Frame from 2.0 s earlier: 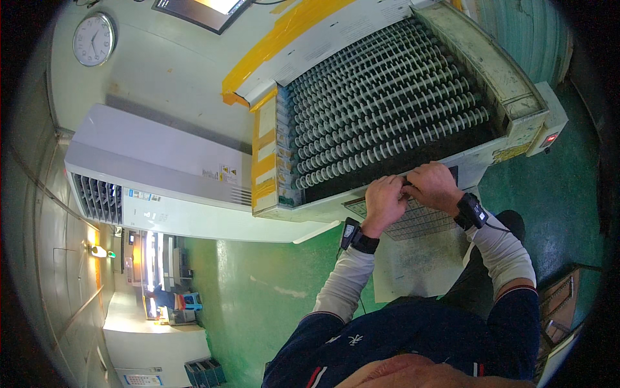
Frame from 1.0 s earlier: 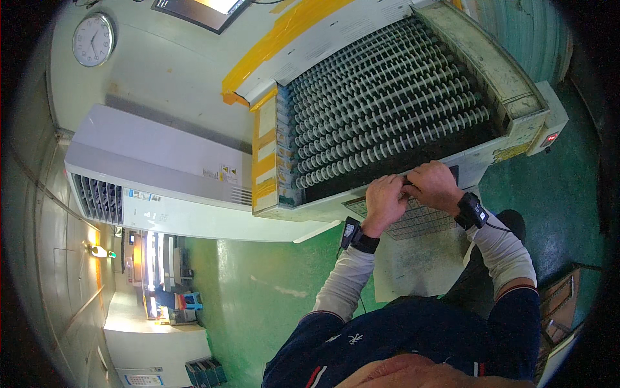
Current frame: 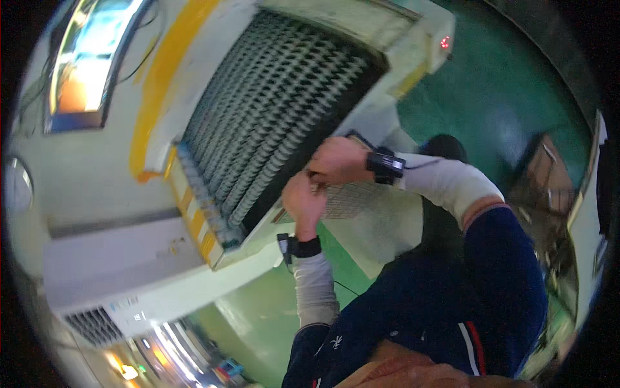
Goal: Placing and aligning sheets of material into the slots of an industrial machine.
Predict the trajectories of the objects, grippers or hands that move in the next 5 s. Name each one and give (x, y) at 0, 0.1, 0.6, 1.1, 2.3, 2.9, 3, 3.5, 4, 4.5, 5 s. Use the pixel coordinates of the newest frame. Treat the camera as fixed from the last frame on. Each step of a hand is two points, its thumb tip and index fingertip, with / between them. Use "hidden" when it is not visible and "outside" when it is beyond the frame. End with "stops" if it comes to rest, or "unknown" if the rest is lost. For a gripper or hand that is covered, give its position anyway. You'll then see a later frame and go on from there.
stack of circuit board panels: (334, 194) (341, 193) (342, 193) (342, 193) (350, 182) (354, 177) stops
left hand: (323, 182)/(315, 173) (322, 183)/(313, 174) (318, 183)/(309, 171) (317, 183)/(308, 171) (321, 183)/(311, 182) stops
right hand: (317, 180)/(322, 172) (314, 180)/(320, 170) (312, 185)/(319, 171) (312, 184)/(319, 170) (407, 101)/(416, 105) (448, 52)/(443, 58) stops

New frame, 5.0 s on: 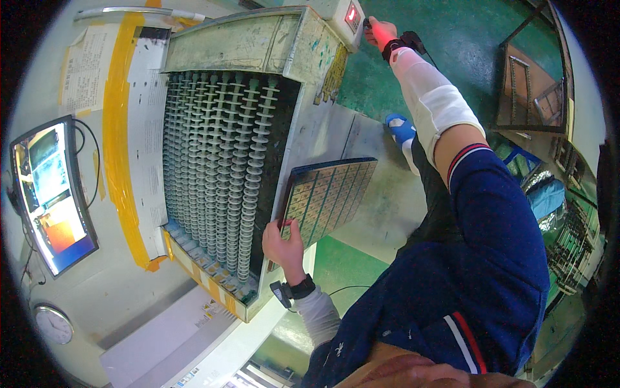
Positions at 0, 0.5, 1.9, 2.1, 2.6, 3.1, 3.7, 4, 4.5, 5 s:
stack of circuit board panels: (325, 198) (325, 199) (315, 219) (318, 219) (319, 223) (322, 218) (319, 214) (320, 212) (325, 208) (329, 212)
left hand: (294, 221)/(285, 223) (294, 221)/(285, 225) (299, 212)/(288, 213) (301, 214)/(290, 215) (306, 219)/(292, 216) (313, 214)/(294, 206) (308, 202)/(291, 200) (306, 195)/(288, 194) (307, 191)/(296, 192) (322, 203)/(308, 202)
right hand: (367, 15)/(366, 24) (371, 32)/(373, 34) (296, 196)/(288, 191) (299, 199)/(292, 193) (303, 206)/(299, 198) (306, 206)/(301, 196) (302, 201)/(296, 189) (299, 194)/(289, 184) (301, 189)/(293, 178) (318, 196)/(314, 182)

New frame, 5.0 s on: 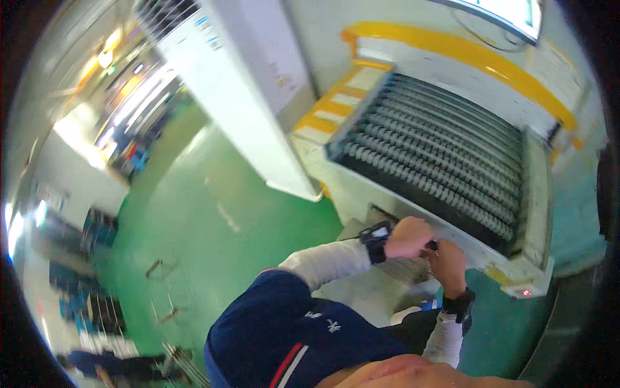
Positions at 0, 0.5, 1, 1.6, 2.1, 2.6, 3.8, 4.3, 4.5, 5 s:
stack of circuit board panels: (412, 258) (420, 263) (427, 265) (427, 247) (431, 231) (439, 220) (438, 236) (444, 239) (455, 232) (455, 231)
left hand: (422, 254)/(426, 242) (414, 257)/(417, 244) (407, 265)/(414, 250) (409, 265)/(433, 237) (405, 266)/(430, 231) (397, 228)/(400, 193) (378, 210)/(375, 192) (379, 212)/(375, 194) (375, 211)/(372, 193) (373, 213)/(369, 194)
right hand: (429, 252)/(439, 250) (422, 258)/(431, 256) (414, 264)/(425, 263) (421, 258)/(433, 252) (431, 245)/(441, 233) (449, 244)/(455, 228) (459, 248)/(462, 249) (460, 251)/(460, 249) stops

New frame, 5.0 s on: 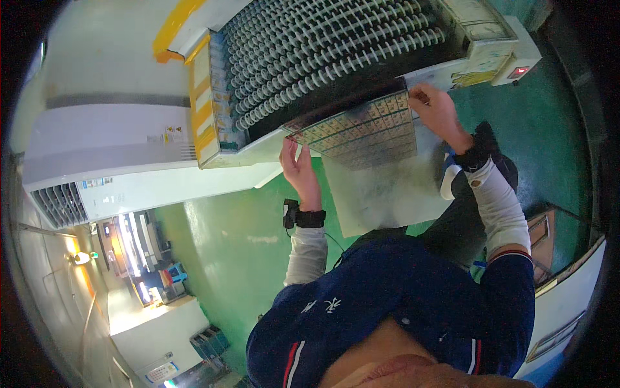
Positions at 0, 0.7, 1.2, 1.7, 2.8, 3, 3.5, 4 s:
single circuit board panel: (360, 132) (359, 139) (361, 146) (364, 149) (361, 149) (360, 149) (360, 152) (360, 157)
left hand: (305, 149)/(288, 138) (297, 152)/(290, 147) (291, 152)/(293, 150) (291, 161)/(294, 158) (293, 165)/(292, 156) (294, 167)/(293, 157) (297, 173)/(295, 161) (308, 180)/(302, 167)
right hand: (410, 102)/(412, 97) (408, 105)/(413, 99) (393, 116)/(401, 116) (391, 123)/(400, 122) (384, 128)/(397, 122) (376, 133)/(382, 122) (365, 159)/(366, 152) (366, 164)/(369, 162)

